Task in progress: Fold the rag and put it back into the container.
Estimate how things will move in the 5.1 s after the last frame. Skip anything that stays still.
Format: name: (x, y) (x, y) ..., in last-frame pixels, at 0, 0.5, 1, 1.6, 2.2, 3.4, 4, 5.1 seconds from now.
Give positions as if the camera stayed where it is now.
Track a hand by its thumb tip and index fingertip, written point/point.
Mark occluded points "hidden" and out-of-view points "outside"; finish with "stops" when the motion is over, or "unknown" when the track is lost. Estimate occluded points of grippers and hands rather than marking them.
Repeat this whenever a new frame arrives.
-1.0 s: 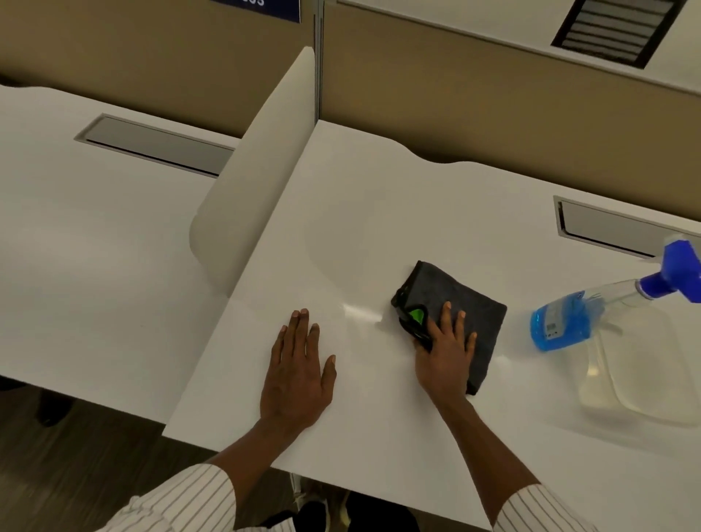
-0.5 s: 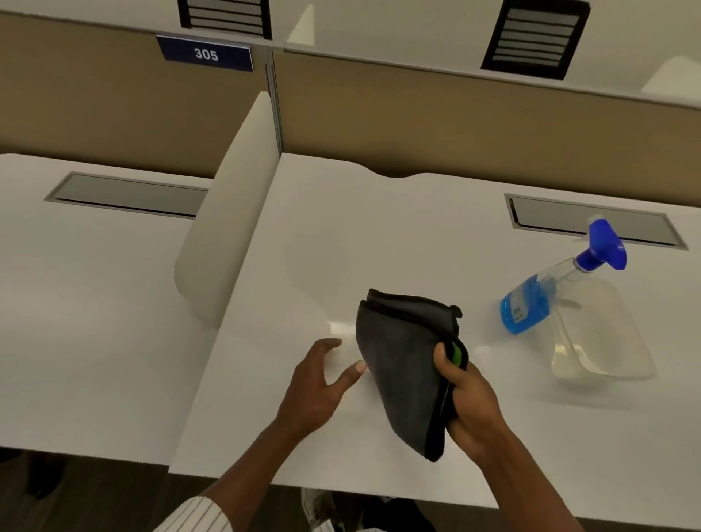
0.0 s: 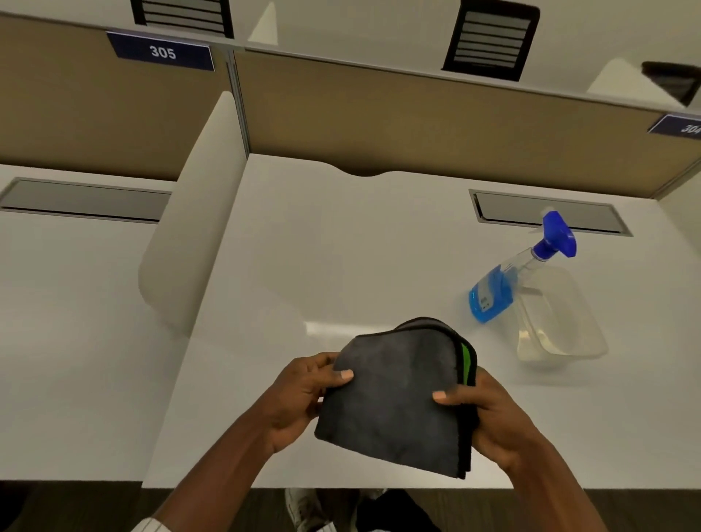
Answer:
grey and green rag: (400, 397) (427, 360) (483, 361) (490, 382) (441, 361) (586, 320) (564, 327) (553, 331)
left hand: (350, 372)/(355, 360) (367, 352)/(369, 308) (410, 356)/(432, 368) (479, 373)/(458, 364) (417, 353)/(439, 360) (595, 307)/(565, 284) (565, 333)/(547, 308) (565, 345)/(548, 314)
right hand: (431, 396)/(426, 366) (492, 350)/(486, 354) (529, 324)/(530, 341) (530, 341)/(520, 336) (445, 377)/(462, 350) (609, 321)/(601, 287) (569, 328)/(564, 304) (570, 334)/(567, 319)

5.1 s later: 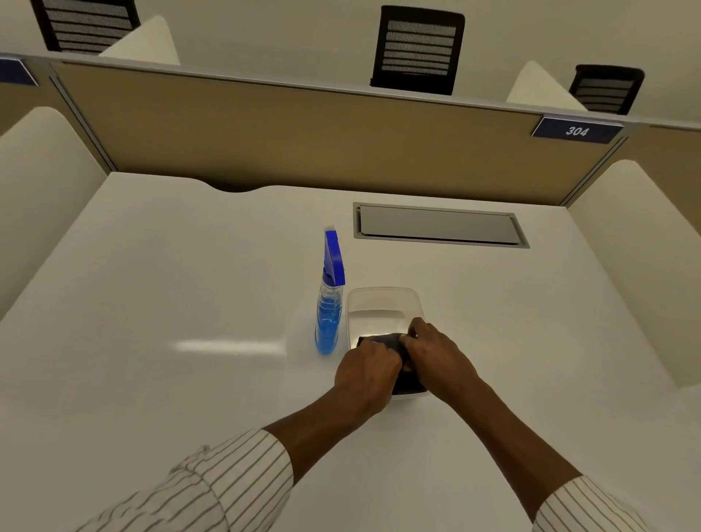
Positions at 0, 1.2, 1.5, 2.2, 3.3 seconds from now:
blue spray bottle: (330, 295) (330, 295) (327, 293) (357, 254) (396, 287)
left hand: (392, 381)/(385, 344) (385, 410)/(393, 377) (376, 421)/(384, 393) (370, 448)/(381, 414) (380, 421)/(389, 388)
right hand: (408, 367)/(408, 349) (365, 305)/(362, 267) (330, 296)/(327, 255) (349, 237)/(371, 218) (392, 271)/(413, 276)

